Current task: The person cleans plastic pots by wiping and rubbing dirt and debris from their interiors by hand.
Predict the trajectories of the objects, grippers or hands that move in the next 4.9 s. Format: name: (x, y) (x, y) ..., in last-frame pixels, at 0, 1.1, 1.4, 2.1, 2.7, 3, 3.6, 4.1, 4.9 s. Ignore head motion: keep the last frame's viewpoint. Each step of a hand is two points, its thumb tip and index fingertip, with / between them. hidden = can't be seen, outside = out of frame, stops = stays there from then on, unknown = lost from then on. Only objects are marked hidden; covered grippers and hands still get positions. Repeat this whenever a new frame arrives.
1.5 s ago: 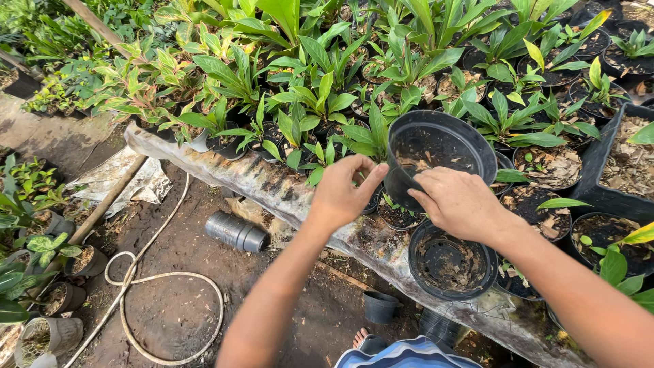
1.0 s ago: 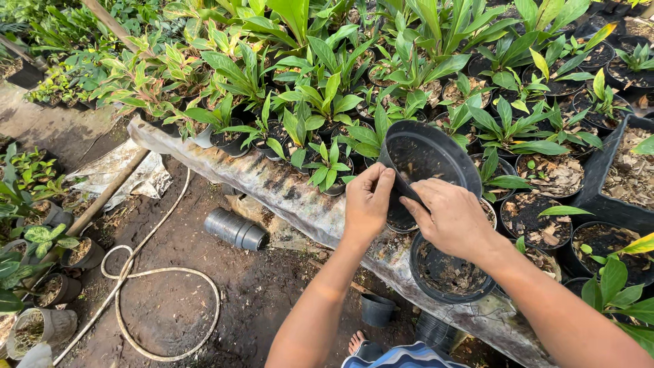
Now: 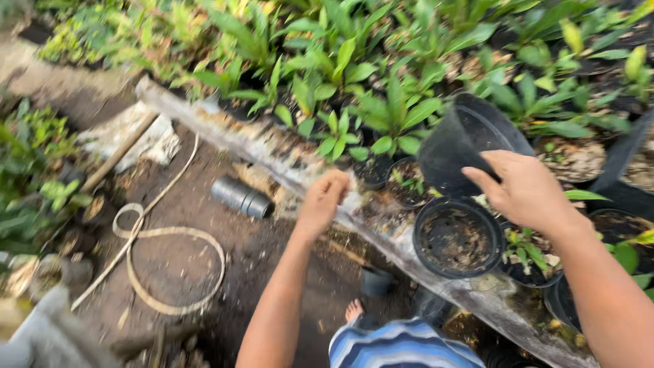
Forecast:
black plastic pot: (470, 146) (550, 244) outside outside stops
black plastic pot with leaf debris: (457, 238) (457, 238) (457, 238) (457, 238) (457, 238) (457, 238) (475, 206) (445, 153) (435, 131)
left hand: (338, 177)/(342, 191) (392, 215)/(400, 211) (388, 235)/(393, 232) (369, 309)/(374, 302) (364, 257)/(371, 245) (376, 213)/(377, 215) (434, 188)/(422, 192) (398, 156)/(396, 171) (386, 133)/(393, 115)
right hand: (468, 175)/(477, 163) (514, 292)/(528, 280) outside outside (523, 304)/(529, 300) (495, 240)/(514, 230) (526, 221)/(531, 228) (526, 161)/(517, 160) (458, 176)/(452, 175)

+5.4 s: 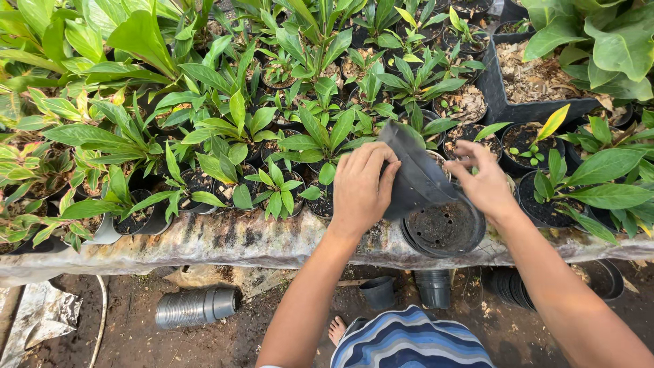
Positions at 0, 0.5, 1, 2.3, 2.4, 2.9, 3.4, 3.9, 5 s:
black plastic pot with leaf debris: (414, 172) (431, 169) (451, 153) (413, 220) (416, 210) (426, 200) (405, 186) (402, 175) (415, 182)
left hand: (399, 166)/(391, 160) (415, 170)/(409, 159) (404, 164)/(399, 154) (329, 146)/(325, 127) (334, 169)/(328, 161) (307, 279)/(302, 281) (329, 197)/(328, 194) (352, 179)/(355, 175) (389, 199)/(383, 190)
right hand: (448, 163)/(457, 143) (414, 182)/(421, 181) (411, 186)/(421, 183) (415, 257)/(416, 247) (418, 248)/(416, 239) (431, 242)/(436, 233) (442, 234)/(417, 221) (438, 223)/(424, 207) (393, 214)/(400, 210)

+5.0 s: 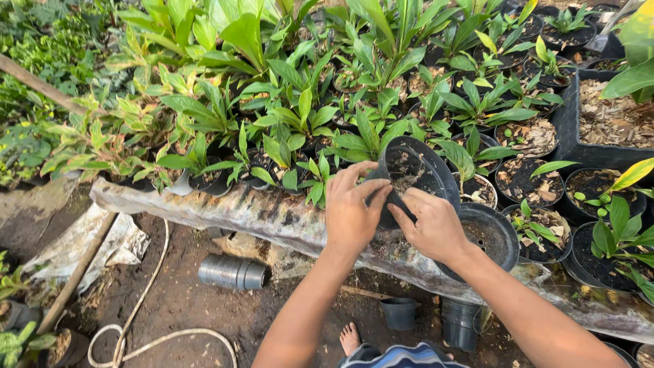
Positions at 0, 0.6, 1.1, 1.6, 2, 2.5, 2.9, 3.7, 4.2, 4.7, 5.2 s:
black plastic pot with leaf debris: (414, 182) (447, 155) (447, 164) (428, 174) (440, 176) (455, 187) (423, 180) (437, 180) (441, 178) (448, 168) (450, 178)
left hand: (388, 192)/(384, 183) (389, 190)/(396, 171) (387, 198)/(395, 181) (383, 210)/(385, 207) (394, 203)/(395, 204) (403, 206)/(405, 208) (389, 218)/(385, 214) (395, 200)/(386, 190) (393, 196)/(393, 191) stops
right hand: (392, 209)/(401, 208) (425, 210)/(425, 204) (427, 222)/(427, 215) (420, 226)/(419, 220) (430, 227)/(427, 220) (434, 234)/(435, 226) (421, 240)/(415, 234) (409, 208)/(418, 205) (408, 209)/(415, 208) (413, 211)/(418, 209) (413, 213)/(419, 210)

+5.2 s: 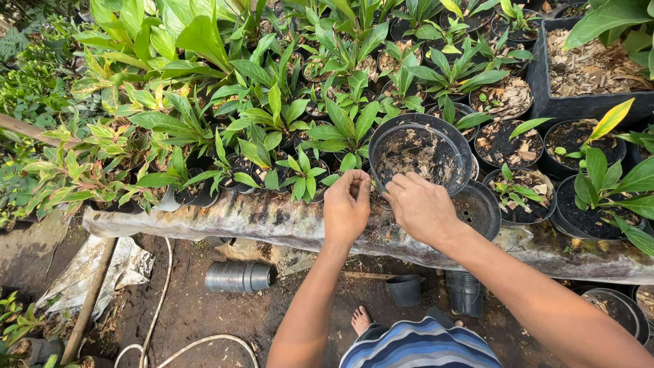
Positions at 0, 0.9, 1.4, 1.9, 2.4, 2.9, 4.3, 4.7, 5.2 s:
black plastic pot with leaf debris: (419, 157) (415, 154) (398, 159) (399, 170) (373, 189) (361, 201) (365, 172) (353, 172) (363, 173)
left hand: (367, 181)/(366, 180) (368, 186)/(365, 182) (368, 191)/(366, 192) (289, 225)/(294, 226) (307, 232)/(307, 232) (336, 173)/(335, 169) (339, 162)/(344, 168) (320, 170)/(318, 161) (315, 170)/(312, 167)
right hand: (388, 198)/(393, 194) (397, 206)/(392, 197) (393, 216)/(388, 208) (406, 220)/(398, 212) (386, 236)/(376, 224) (375, 254)/(359, 235) (332, 197)/(340, 194) (336, 201)/(344, 197) (347, 207)/(352, 200)

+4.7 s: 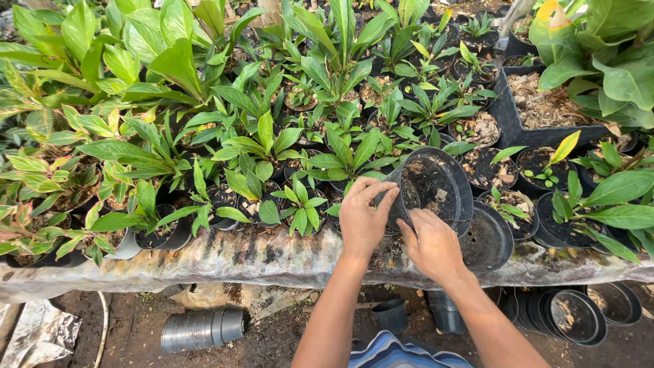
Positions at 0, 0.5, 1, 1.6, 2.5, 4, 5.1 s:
black plastic pot with leaf debris: (428, 192) (435, 193) (404, 183) (422, 194) (428, 197) (441, 200) (432, 201)
left hand: (396, 191)/(392, 182) (385, 192)/(382, 189) (381, 217)/(378, 210) (372, 204)/(363, 195) (370, 202)/(372, 207) (388, 202)/(386, 204) (379, 204)/(378, 205)
right hand: (401, 225)/(405, 221) (408, 231)/(410, 225) (414, 238)/(416, 233) (402, 231)/(405, 223) (402, 236)/(402, 223) (409, 238)/(410, 231) (406, 239)/(407, 226)

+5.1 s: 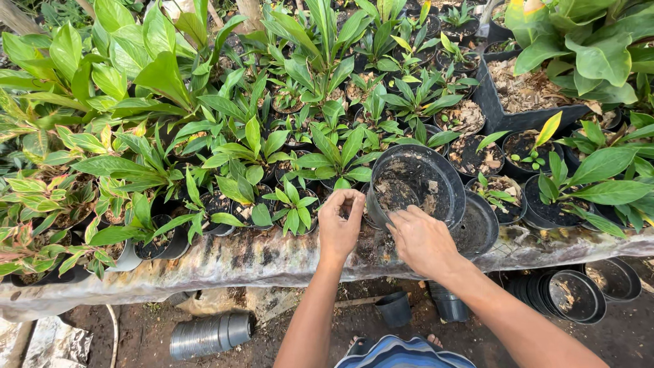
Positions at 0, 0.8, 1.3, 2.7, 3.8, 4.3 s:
black plastic pot with leaf debris: (415, 189) (386, 189) (317, 196) (326, 235) (632, 339) (566, 293)
left hand: (362, 197)/(362, 198) (340, 210)/(338, 212) (271, 235)/(262, 226) (248, 341)/(244, 342) (377, 332)/(374, 329) (404, 304)/(399, 293)
right hand: (392, 229)/(392, 216) (374, 238)/(369, 230) (321, 253)/(306, 242) (327, 272)/(325, 263) (596, 344)/(640, 332) (597, 301)/(606, 291)

